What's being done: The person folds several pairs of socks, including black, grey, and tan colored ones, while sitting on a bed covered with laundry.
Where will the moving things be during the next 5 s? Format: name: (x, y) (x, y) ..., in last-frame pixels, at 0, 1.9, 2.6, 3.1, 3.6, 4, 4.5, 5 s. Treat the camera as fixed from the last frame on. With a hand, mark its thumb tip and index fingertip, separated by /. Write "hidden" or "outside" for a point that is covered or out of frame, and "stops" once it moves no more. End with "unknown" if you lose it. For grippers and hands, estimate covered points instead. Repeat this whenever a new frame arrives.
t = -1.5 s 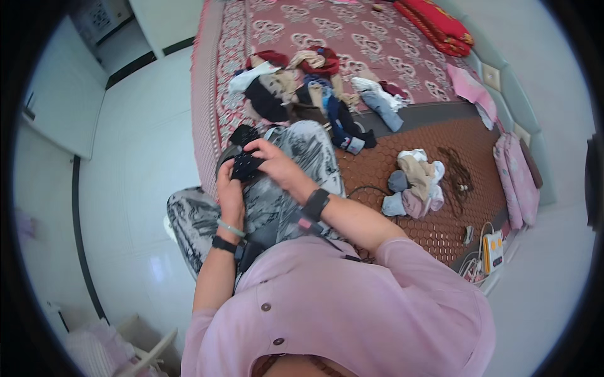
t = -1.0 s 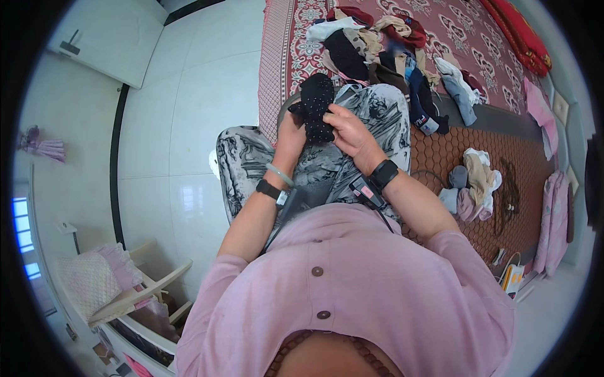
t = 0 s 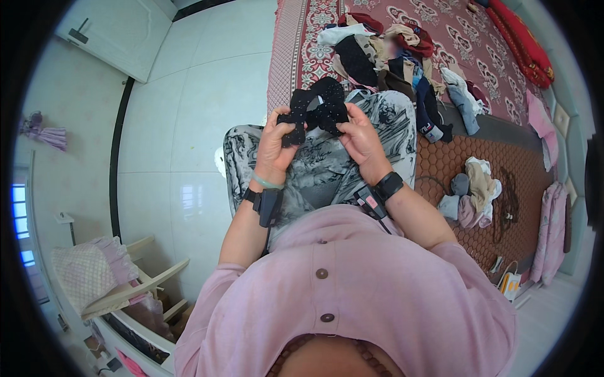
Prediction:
black polka-dot sock: (327, 104) (362, 114) (360, 118) (383, 103) (379, 92) (414, 128) stops
black polka-dot sock: (307, 104) (346, 115) (344, 120) (357, 122) (355, 132) (343, 122) stops
left hand: (292, 125)/(290, 104) (297, 116)/(303, 107) (294, 114)/(299, 101) (333, 142)/(340, 133) (341, 147)/(341, 146) (339, 139)/(337, 139) (324, 131)/(331, 133) (342, 145)/(347, 139)
right hand: (337, 124)/(334, 104) (420, 102)/(419, 100) (412, 103)/(414, 99) (394, 80)/(398, 69) (387, 72)/(385, 64) (353, 145)/(355, 130) (352, 134)/(354, 129) (344, 139)/(347, 139)

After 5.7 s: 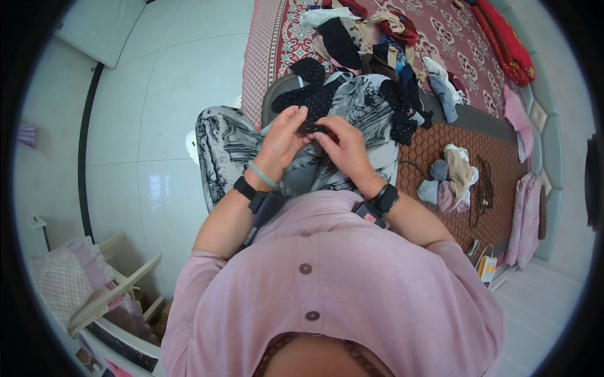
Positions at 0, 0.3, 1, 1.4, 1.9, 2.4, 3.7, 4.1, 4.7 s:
black polka-dot sock: (398, 113) (398, 113) (398, 113) (398, 113) (398, 113) (398, 113) (402, 108) (343, 125) (316, 113)
black polka-dot sock: (318, 104) (325, 104) (324, 106) (325, 108) (320, 105) (325, 121) (386, 136) (349, 129) (313, 116)
left hand: (308, 113)/(309, 112) (315, 117)/(319, 114) (307, 114)/(312, 101) (312, 118)/(316, 110) (308, 113)/(314, 110) (309, 118)/(313, 109) (361, 129)/(364, 121) (330, 119)/(329, 108) (303, 113)/(303, 104)
right hand: (318, 135)/(321, 123) (330, 123)/(332, 115) (318, 126)/(321, 116) (320, 129)/(322, 109) (321, 121)/(326, 110) (322, 126)/(323, 119) (410, 111)/(416, 102) (345, 122)/(345, 106) (333, 106)/(330, 109)

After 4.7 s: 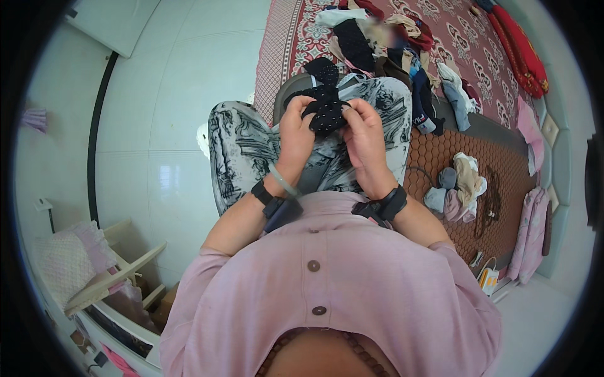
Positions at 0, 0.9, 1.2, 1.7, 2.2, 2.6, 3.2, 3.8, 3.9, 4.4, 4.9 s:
black polka-dot sock: (327, 113) (298, 192) (338, 90) (328, 110) (338, 131) (441, 164) (443, 170) stops
black polka-dot sock: (324, 116) (296, 192) (337, 90) (329, 110) (339, 131) (441, 164) (443, 170) stops
blue-grey sock: (456, 105) (456, 105) (456, 105) (456, 105) (456, 105) (456, 105) (455, 101) (441, 96) (437, 98) (389, 118) (345, 127)
blue-grey sock: (455, 103) (455, 103) (455, 103) (455, 103) (455, 103) (455, 103) (454, 99) (440, 93) (436, 94) (385, 115) (340, 127)
left hand: (315, 113)/(315, 104) (347, 145)/(345, 147) (302, 103)/(310, 89) (317, 114)/(314, 99) (320, 118)/(328, 111) (333, 127)/(341, 126) (328, 131)/(337, 131) (326, 129)/(335, 131) (328, 129)/(337, 131) (330, 125)/(340, 126) (339, 135)/(343, 118)
right hand: (344, 107)/(342, 110) (296, 203)/(282, 199) (359, 94)/(336, 96) (332, 117)/(337, 122) (354, 126)/(358, 115) (450, 164)/(451, 163) (446, 117)/(453, 107) (450, 99)/(449, 92) (451, 96)/(445, 89) (406, 111)/(395, 100) (359, 128)/(354, 113)

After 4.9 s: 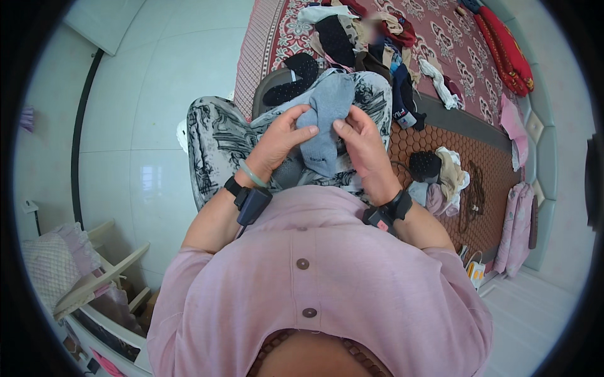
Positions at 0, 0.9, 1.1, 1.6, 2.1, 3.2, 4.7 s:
blue-grey sock: (324, 121) (310, 104) (299, 97) (286, 95) (288, 100) (288, 113) (304, 123)
blue-grey sock: (319, 121) (308, 104) (297, 97) (285, 93) (286, 96) (286, 109) (300, 120)
left hand: (318, 128)/(321, 111) (293, 102)/(304, 96) (283, 98)/(291, 92) (276, 104)/(282, 94) (284, 112)/(283, 97) (271, 109)/(274, 104) (295, 124)/(300, 113)
right hand: (337, 120)/(333, 106) (369, 96)/(367, 94) (331, 130)/(333, 119) (317, 125)/(311, 117) (318, 135)/(312, 122) (310, 134)/(303, 129) (326, 128)/(315, 119)

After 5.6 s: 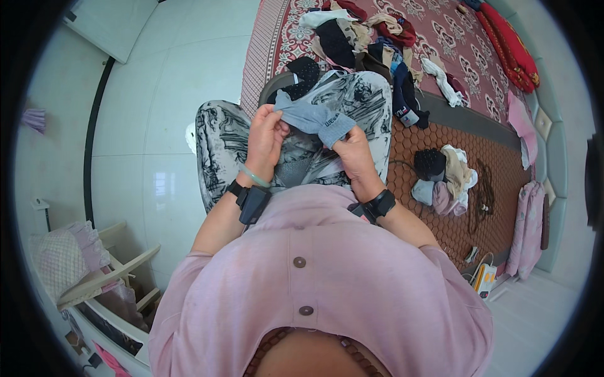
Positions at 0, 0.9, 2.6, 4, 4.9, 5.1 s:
blue-grey sock: (319, 119) (330, 124) (384, 117) (377, 117) (306, 107) (293, 98)
blue-grey sock: (300, 113) (304, 115) (289, 112) (302, 98) hidden hidden
left hand: (280, 112)/(280, 110) (278, 113)/(277, 113) (256, 102)/(270, 94) (329, 133)/(326, 114) (273, 77)/(303, 65) (254, 76)/(290, 69)
right hand: (323, 136)/(323, 119) (342, 133)/(340, 122) (425, 120)/(421, 116) (366, 136)/(382, 113) (328, 122)/(312, 100) (312, 133)/(296, 118)

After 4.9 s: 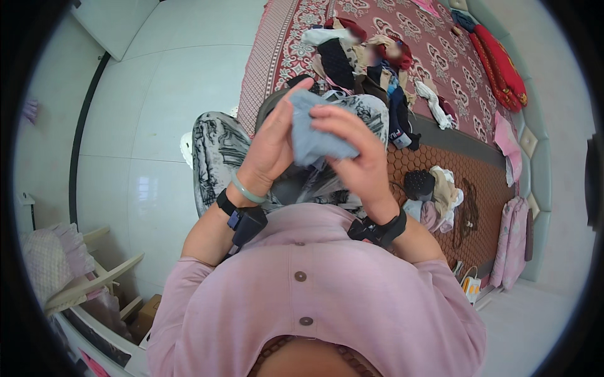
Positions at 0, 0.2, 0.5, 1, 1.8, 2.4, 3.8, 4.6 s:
blue-grey sock: (314, 130) (300, 118) (296, 125) (295, 115) (291, 104) (272, 111) (321, 114) (335, 121)
blue-grey sock: hidden hidden hidden hidden hidden hidden (306, 149) (307, 128)
left hand: (285, 98)/(312, 87) (262, 92)/(298, 89) (275, 110)/(292, 103) (281, 112)/(293, 100) (268, 110)/(286, 103) (266, 113)/(274, 109) (294, 126)/(296, 117) (307, 137)/(308, 132)
right hand: (335, 146)/(323, 124) (316, 155)/(303, 139) (305, 149)/(302, 137) (298, 127)/(306, 118) (298, 111)/(297, 104) (283, 130)/(284, 115) (322, 120)/(322, 111) (333, 130)/(341, 107)

